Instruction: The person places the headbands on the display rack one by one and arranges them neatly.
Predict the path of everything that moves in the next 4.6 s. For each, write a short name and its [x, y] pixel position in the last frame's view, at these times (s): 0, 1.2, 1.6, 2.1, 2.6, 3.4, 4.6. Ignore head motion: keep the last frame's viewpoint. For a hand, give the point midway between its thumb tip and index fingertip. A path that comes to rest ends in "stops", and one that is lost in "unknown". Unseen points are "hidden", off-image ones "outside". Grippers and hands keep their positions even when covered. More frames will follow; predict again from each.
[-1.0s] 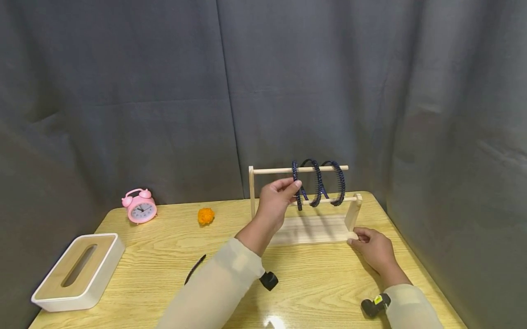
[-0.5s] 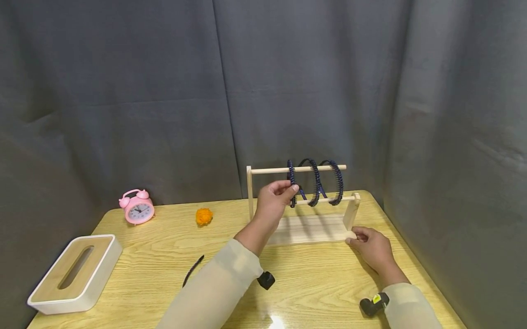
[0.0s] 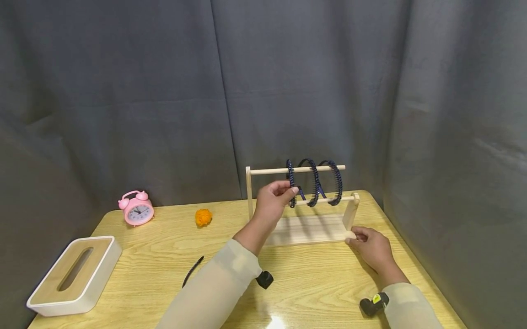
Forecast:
dark blue beaded headband: [192, 271] [192, 271] [192, 271] [192, 271] [192, 271] [211, 293] [225, 257]
left hand: [295, 185] [297, 194] [298, 196] [296, 195] [259, 246] [217, 307] [219, 265]

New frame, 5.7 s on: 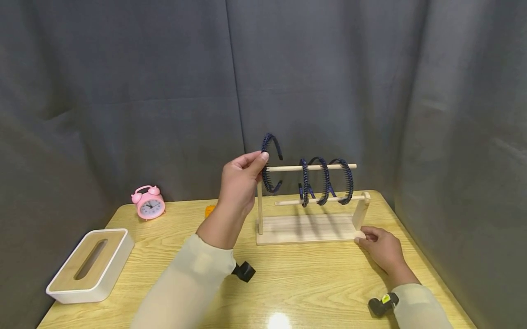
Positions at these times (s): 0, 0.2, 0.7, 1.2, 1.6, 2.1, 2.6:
dark blue beaded headband: [269, 163] [274, 163] [279, 171] [283, 182] [283, 185] [286, 183] [287, 182]
left hand: [268, 155] [274, 154] [282, 157] [286, 166] [286, 173] [288, 178] [289, 180]

